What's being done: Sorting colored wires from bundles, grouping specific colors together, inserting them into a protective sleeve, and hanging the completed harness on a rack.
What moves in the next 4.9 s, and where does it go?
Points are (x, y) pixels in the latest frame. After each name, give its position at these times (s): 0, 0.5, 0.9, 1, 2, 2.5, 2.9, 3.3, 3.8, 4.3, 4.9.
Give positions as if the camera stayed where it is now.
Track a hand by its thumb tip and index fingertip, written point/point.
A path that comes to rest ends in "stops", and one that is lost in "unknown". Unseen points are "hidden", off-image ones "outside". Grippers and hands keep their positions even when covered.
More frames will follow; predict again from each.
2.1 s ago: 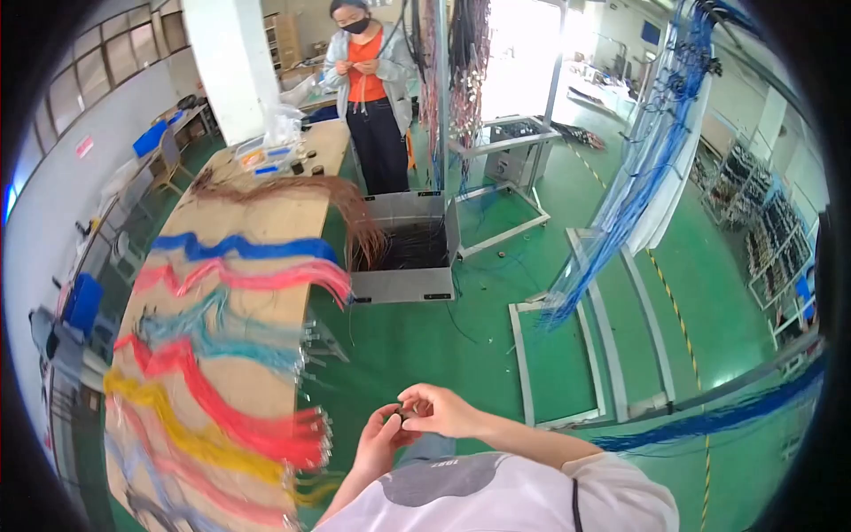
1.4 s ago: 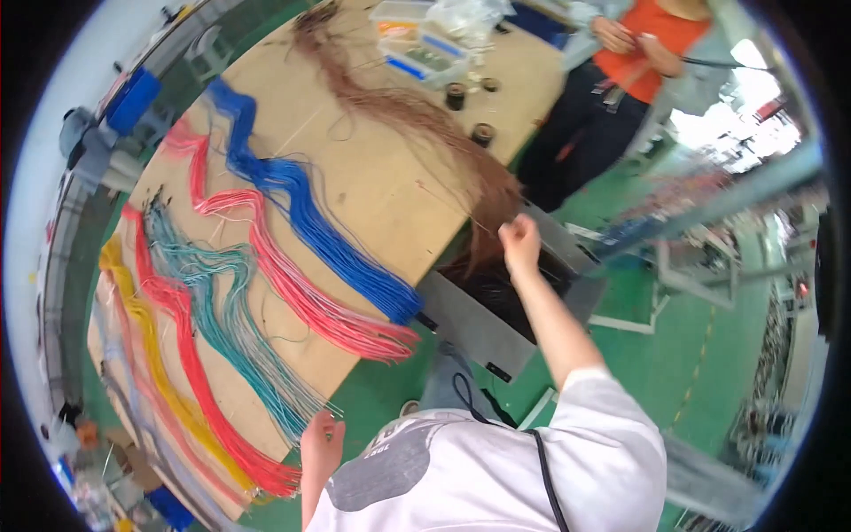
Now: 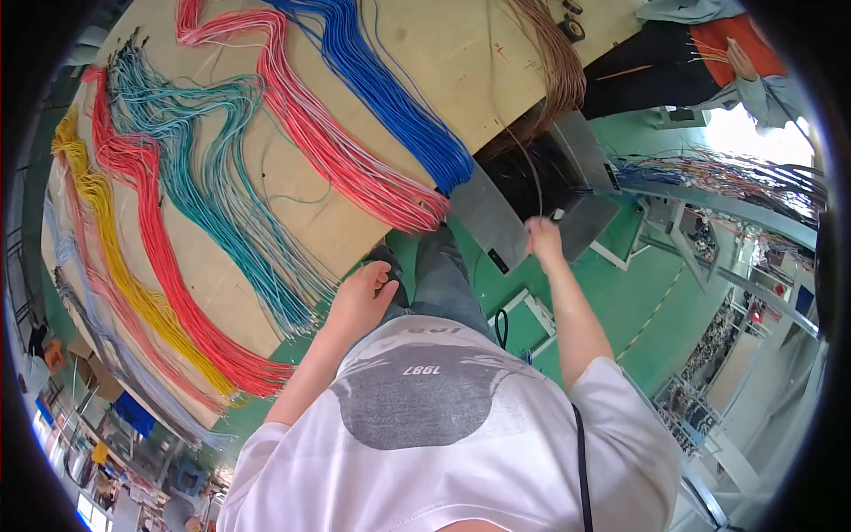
bunch of multicolored wires: (524, 153) (436, 104) (506, 102) (528, 112) (434, 215) (462, 219) (472, 165) (468, 179) (436, 233) (399, 224) (276, 279)
left hand: (392, 287)/(386, 269) (415, 282)/(407, 269) (528, 181)/(533, 186) (521, 201)/(528, 209) (428, 313)/(448, 314) (381, 284)/(405, 275) (389, 299)/(407, 298) (419, 286)/(423, 283) (419, 311)/(423, 305) (257, 233)/(251, 238) (215, 210)/(224, 223)
right hand: (531, 223)/(527, 230) (467, 136)/(473, 138) (507, 100)/(504, 113) (521, 87)/(517, 97) (418, 214)/(392, 228) (413, 255)/(399, 262) (454, 192)/(454, 191) (457, 203)/(462, 206) (422, 262)/(430, 282) (372, 254)/(366, 270) (270, 321)/(269, 335)

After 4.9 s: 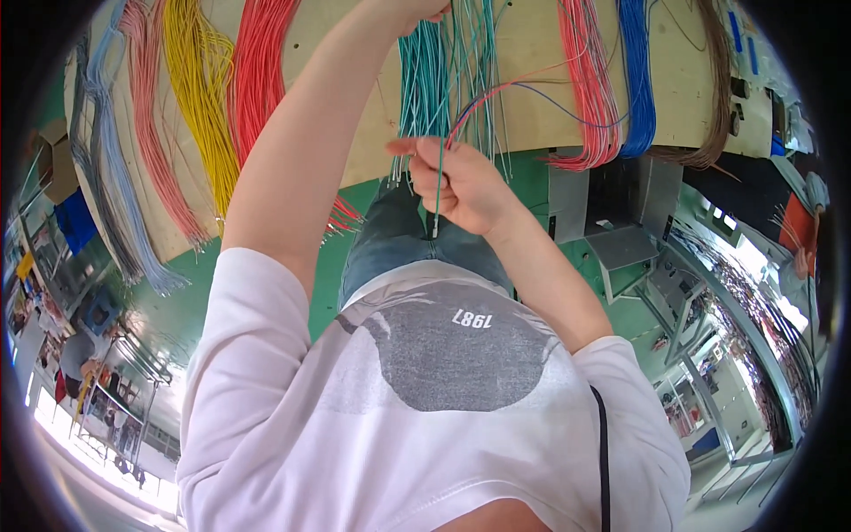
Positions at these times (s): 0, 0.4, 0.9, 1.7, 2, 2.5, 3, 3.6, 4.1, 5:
bunch of multicolored wires: (485, 96) (493, 114) (376, 201) (319, 140) (339, 129) (329, 116) (304, 146) (313, 138) (320, 137) (304, 152)
left hand: outside outside/(438, 7) (279, 180)/(268, 179) (235, 180)/(230, 178) (231, 183)/(226, 183) (312, 205)/(321, 208) (288, 221)/(297, 228) (220, 188)/(224, 189) (187, 143)/(183, 139) (297, 215)/(292, 216)
right hand: (428, 137)/(394, 157) (442, 154)/(436, 185) (342, 243)/(363, 274) (286, 187)/(295, 194) (293, 178)/(306, 181) (301, 166)/(307, 172) (286, 174)/(290, 194) (299, 168)/(302, 192) (302, 170)/(305, 194) (287, 182)/(293, 186)

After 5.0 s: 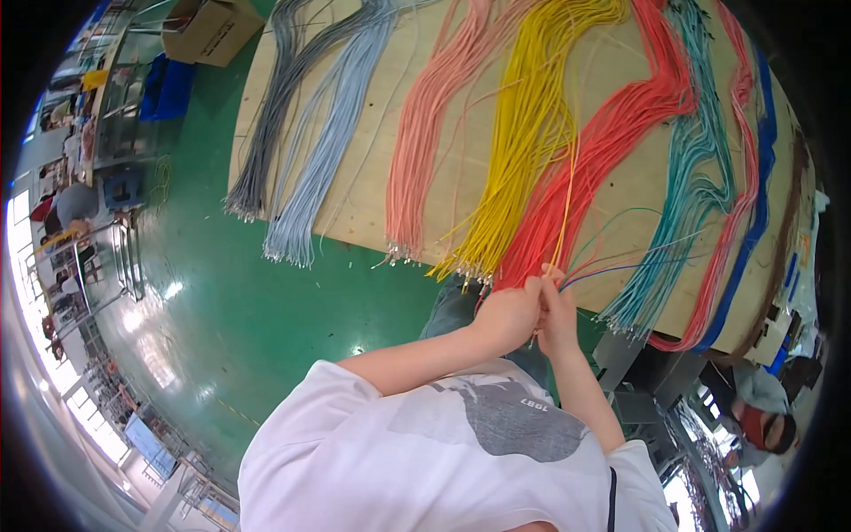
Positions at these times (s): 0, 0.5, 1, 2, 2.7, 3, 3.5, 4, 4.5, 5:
bunch of multicolored wires: (580, 266) (595, 258) (596, 260) (644, 399) (645, 484) (660, 495) (656, 494) (650, 487) (640, 462) (629, 459)
left hand: (540, 305)/(528, 301) (366, 184)/(358, 185) (290, 134)/(283, 139) (657, 378)/(652, 388) (633, 497)/(630, 491) (650, 502)/(647, 498) (643, 502)/(639, 498) (643, 491)/(639, 489) (643, 464)/(639, 463) (625, 461)/(626, 459)
right hand: (548, 275)/(547, 280) (567, 269)/(558, 282) (570, 271)/(561, 286) (613, 416)/(603, 426) (626, 496)/(622, 495) (631, 522)/(636, 511) (619, 523)/(625, 513) (645, 517)/(656, 503) (536, 513)/(530, 506) (524, 523)/(517, 515)

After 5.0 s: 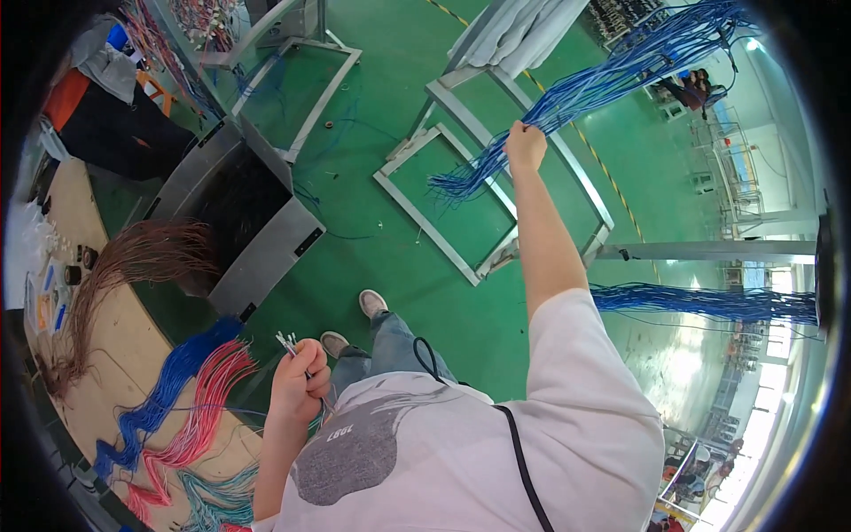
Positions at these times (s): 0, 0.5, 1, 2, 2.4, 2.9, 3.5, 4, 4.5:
bunch of multicolored wires: (319, 410) (330, 365) (225, 391) (276, 346) (265, 337) (194, 346) (195, 364) (128, 327) (101, 421)
black protective sleeve: hidden hidden hidden (268, 211) (242, 202) (231, 180) (117, 249) (83, 243) (29, 239)
left hand: (312, 343)/(313, 360) (293, 286)/(315, 285) (150, 334)/(160, 324) (275, 337)/(283, 338) (268, 325)/(272, 331) (205, 287)/(214, 297) (196, 266)/(201, 262) (111, 302)/(130, 293) (82, 387)/(89, 356)
right hand: (512, 123)/(512, 139) (386, 310)/(386, 335) (551, 272)/(546, 288) (270, 201)/(272, 198) (242, 200)/(246, 207) (256, 186)/(265, 187) (164, 267)/(171, 266) (102, 244)/(114, 268) (42, 292)/(44, 302)

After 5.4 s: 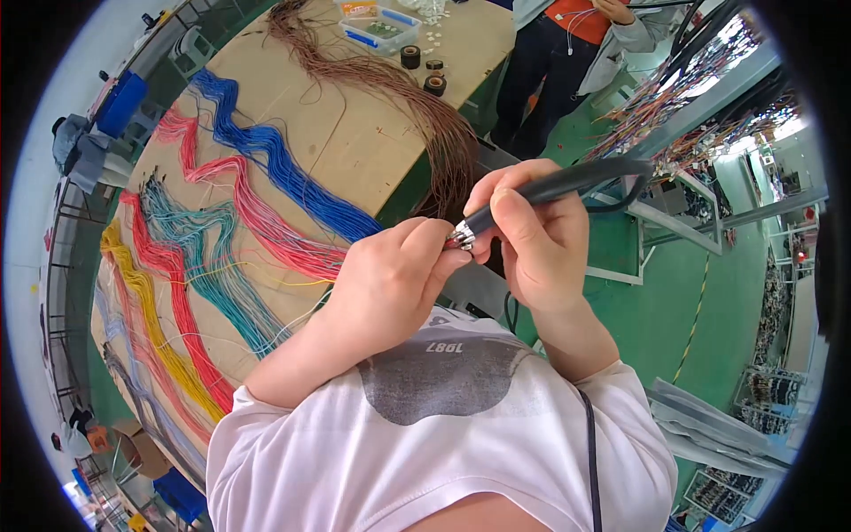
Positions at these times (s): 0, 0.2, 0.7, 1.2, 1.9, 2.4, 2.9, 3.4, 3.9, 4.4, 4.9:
bunch of multicolored wires: (359, 279) (370, 276) (377, 282) (387, 271) (401, 269) (422, 235) (407, 271) (363, 317) (344, 316) (461, 248) (419, 244)
black protective sleeve: (628, 168) (655, 150) (619, 185) (611, 202) (616, 198) (615, 164) (639, 195) (655, 178) (670, 162) (684, 147) (689, 185)
left hand: (459, 257)/(451, 245) (461, 265)/(450, 256) (470, 256)/(471, 251) (434, 236)/(437, 253) (417, 180)/(463, 211) (433, 216)/(446, 248) (471, 230)/(470, 229) (483, 241)/(477, 232) (423, 244)/(436, 222) (548, 193)/(550, 215) (549, 216)/(560, 187)
right hand: (512, 195)/(504, 188) (510, 205)/(510, 199) (509, 216)/(506, 210) (455, 221)/(456, 221) (466, 231)/(458, 229) (545, 170)/(510, 171) (540, 203)/(511, 209) (494, 189)/(468, 176) (456, 118)/(460, 161) (658, 113)/(651, 169) (675, 130)/(668, 191)

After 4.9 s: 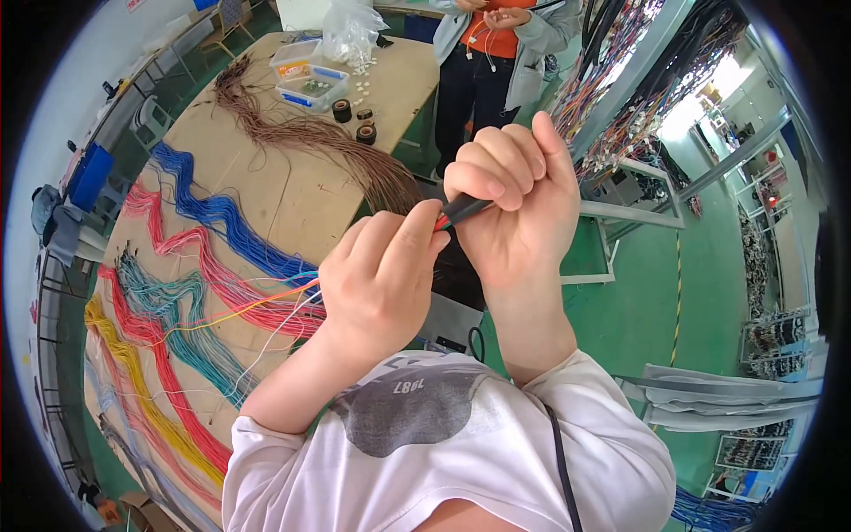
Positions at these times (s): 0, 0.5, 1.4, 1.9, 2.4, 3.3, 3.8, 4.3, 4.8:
bunch of multicolored wires: (319, 282) (352, 273) (404, 228) (448, 260) (644, 253) (499, 241) (484, 262) (443, 319) (519, 346)
black protective sleeve: (572, 165) (586, 158) (602, 111) (540, 59) (789, 263) (620, 185) (617, 205) (579, 203) (599, 191)
left hand: (435, 237)/(431, 208) (376, 186)/(407, 183) (388, 249)/(392, 275) (438, 281)/(432, 282) (628, 271)/(618, 277) (495, 252)/(487, 272) (479, 279)/(470, 301) (489, 304)/(481, 327) (527, 310)/(522, 314)
right hand: (546, 118)/(547, 178) (492, 142)/(476, 202) (527, 131)/(498, 155) (600, 132)/(601, 166) (778, 211)/(774, 224) (598, 174)/(579, 200) (588, 196)/(571, 228) (555, 216)/(539, 254) (622, 269)/(602, 289)

